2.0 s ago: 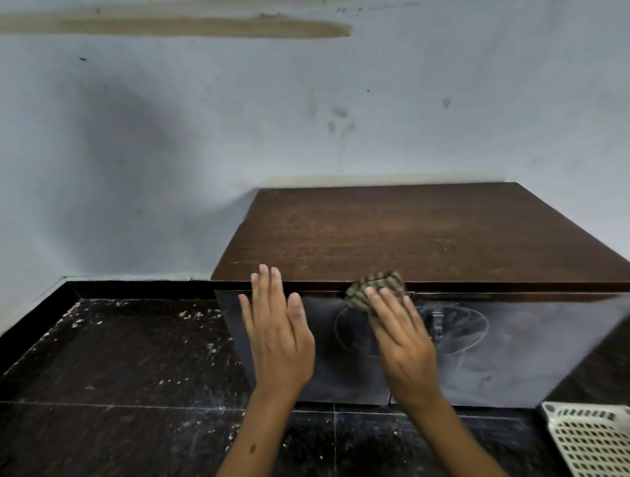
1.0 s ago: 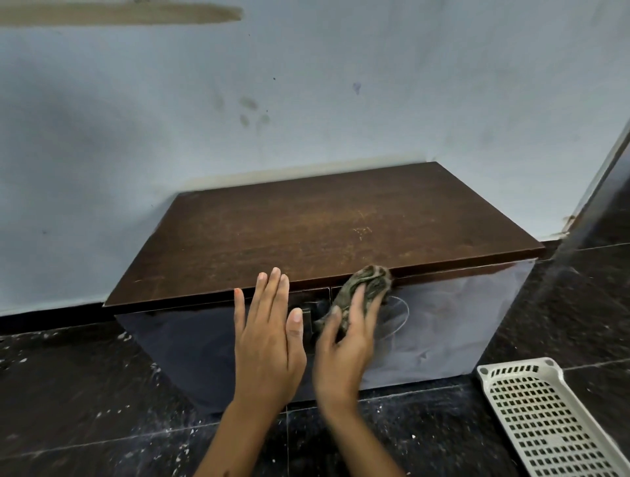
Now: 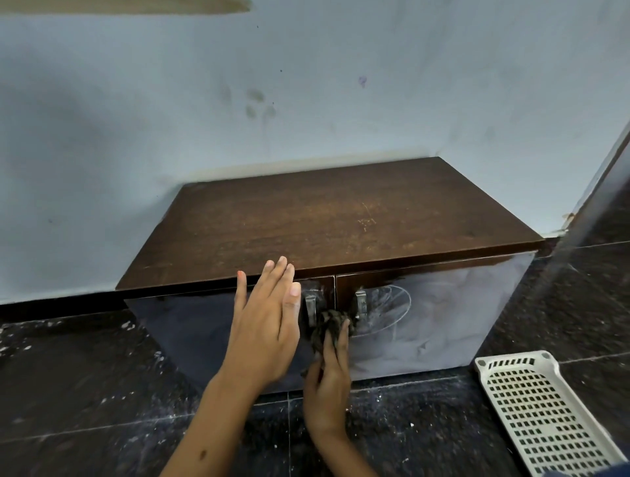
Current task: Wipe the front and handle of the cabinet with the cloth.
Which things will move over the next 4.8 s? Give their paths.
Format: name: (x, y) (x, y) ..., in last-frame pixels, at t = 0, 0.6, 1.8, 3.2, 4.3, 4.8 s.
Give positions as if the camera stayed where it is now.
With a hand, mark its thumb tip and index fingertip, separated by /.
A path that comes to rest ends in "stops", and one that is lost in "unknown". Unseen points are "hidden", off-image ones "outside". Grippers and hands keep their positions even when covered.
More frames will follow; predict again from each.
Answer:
dark checked cloth: (330, 329) (336, 311) (395, 361) (388, 340) (380, 321) (372, 304)
left hand: (294, 288)/(292, 258) (292, 280)/(294, 259) (342, 307)/(343, 285) (329, 308)/(340, 313) (339, 299)/(351, 301) (330, 291)/(347, 301)
right hand: (320, 354)/(334, 324) (313, 322)/(331, 301) (404, 359)/(414, 347) (383, 352)/(403, 323) (371, 352)/(375, 324) (372, 327)/(376, 306)

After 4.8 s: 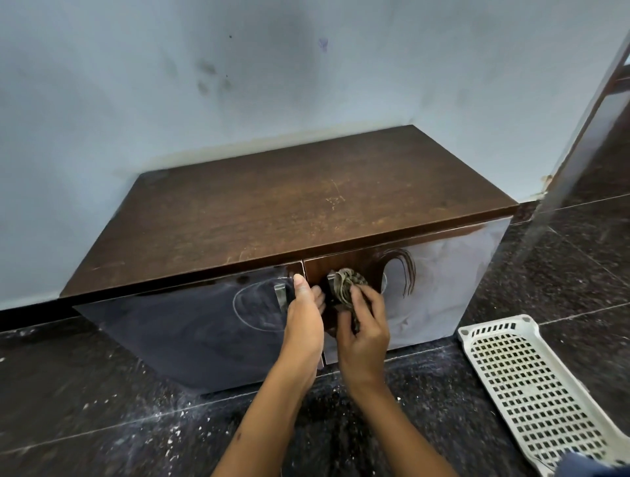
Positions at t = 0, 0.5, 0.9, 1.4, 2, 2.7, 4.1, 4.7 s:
dark checked cloth: (345, 285) (362, 263) (361, 296) (355, 280) (339, 316) (339, 332) (386, 267) (415, 268)
left hand: (298, 276)/(319, 284) (290, 273)/(312, 284) (294, 283)/(316, 293) (298, 279)/(320, 288) (316, 270)/(330, 276) (308, 267)/(327, 280) (342, 275)/(331, 231) (343, 281)/(333, 231)
right hand: (347, 309)/(350, 286) (366, 276)/(369, 249) (352, 322)/(346, 294) (350, 298)/(346, 273) (321, 326)/(326, 310) (348, 322)/(348, 314) (358, 298)/(374, 265) (394, 301)/(411, 266)

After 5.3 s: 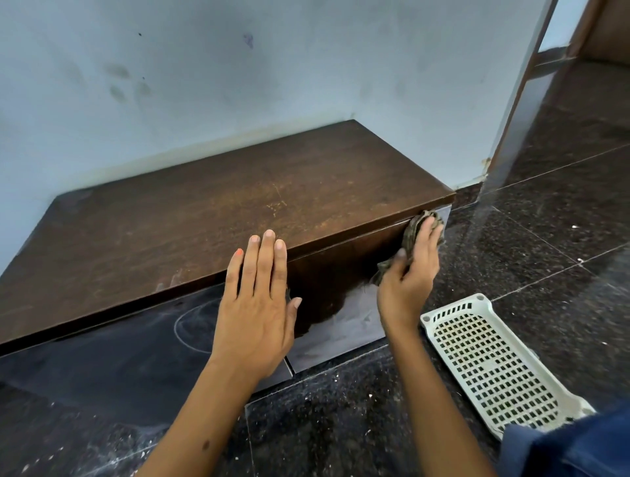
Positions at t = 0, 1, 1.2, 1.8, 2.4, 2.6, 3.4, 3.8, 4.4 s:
dark checked cloth: (413, 237) (432, 233) (382, 256) (372, 273) (374, 294) (364, 264) (386, 265) (403, 240) (412, 239)
left hand: (294, 292)/(273, 243) (297, 291)/(273, 241) (297, 291)/(274, 240) (298, 285)/(274, 239) (299, 284)/(275, 238) (301, 283)/(274, 237) (303, 283)/(279, 238) (311, 273)/(284, 232) (312, 277)/(289, 233)
right hand: (402, 251)/(430, 220) (424, 246)/(449, 216) (370, 271)/(388, 244) (356, 283)/(381, 260) (363, 296)/(398, 277) (343, 282)/(374, 253) (376, 274)/(400, 250) (399, 248)/(424, 226) (404, 256)/(427, 233)

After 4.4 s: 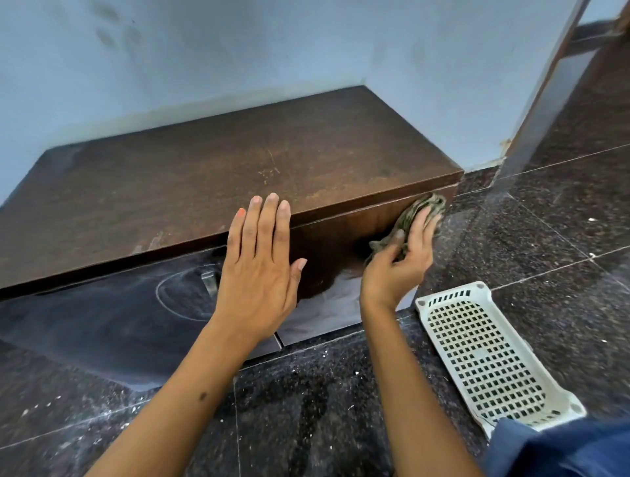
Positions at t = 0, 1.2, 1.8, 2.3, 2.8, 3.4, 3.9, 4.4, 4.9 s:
dark checked cloth: (411, 218) (386, 237) (392, 232) (400, 258) (388, 294) (386, 302) (401, 275) (400, 280) (393, 282)
left hand: (299, 251)/(277, 202) (302, 253)/(275, 201) (303, 255)/(276, 202) (304, 254)/(276, 203) (286, 298)/(280, 251) (285, 297)/(279, 252) (283, 300)/(280, 253) (288, 299)/(280, 251) (290, 298)/(281, 250)
right hand: (401, 235)/(428, 212) (373, 257)/(404, 229) (380, 252)/(410, 225) (394, 266)/(425, 250) (390, 294)/(411, 285) (393, 302)/(414, 289) (395, 285)/(424, 269) (395, 289)/(422, 272) (392, 288)/(416, 272)

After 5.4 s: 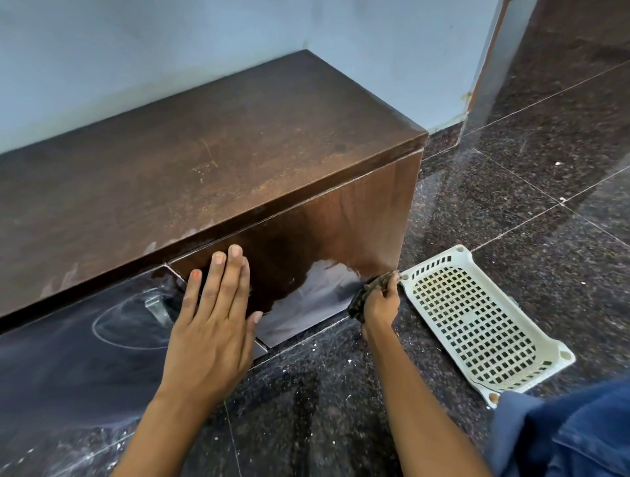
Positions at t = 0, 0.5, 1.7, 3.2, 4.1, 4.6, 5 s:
dark checked cloth: (370, 291) (379, 270) (335, 279) (271, 286) (264, 321) (261, 315) (272, 332)
left hand: (255, 309)/(237, 255) (257, 307)/(238, 255) (256, 307)/(239, 254) (208, 316)/(194, 261) (200, 328)/(194, 274) (206, 324)/(196, 272) (211, 325)/(196, 271)
right hand: (375, 295)/(391, 275) (377, 280)/(399, 260) (324, 296)/(353, 270) (257, 303)/(292, 271) (271, 318)/(281, 302) (255, 320)/(278, 304) (278, 330)/(275, 315)

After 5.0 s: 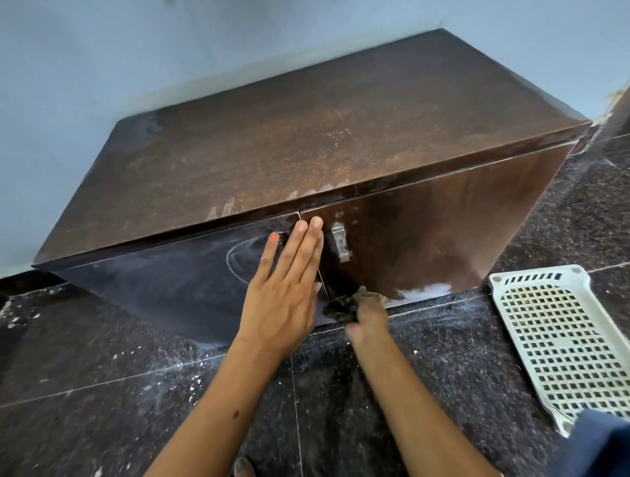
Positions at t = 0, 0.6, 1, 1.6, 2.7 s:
dark checked cloth: (349, 304) (332, 306) (322, 308) (336, 312) (331, 316)
right hand: (355, 303)/(354, 288) (334, 299)/(322, 290) (317, 308)/(323, 296) (339, 309)/(332, 295) (326, 316)/(316, 308)

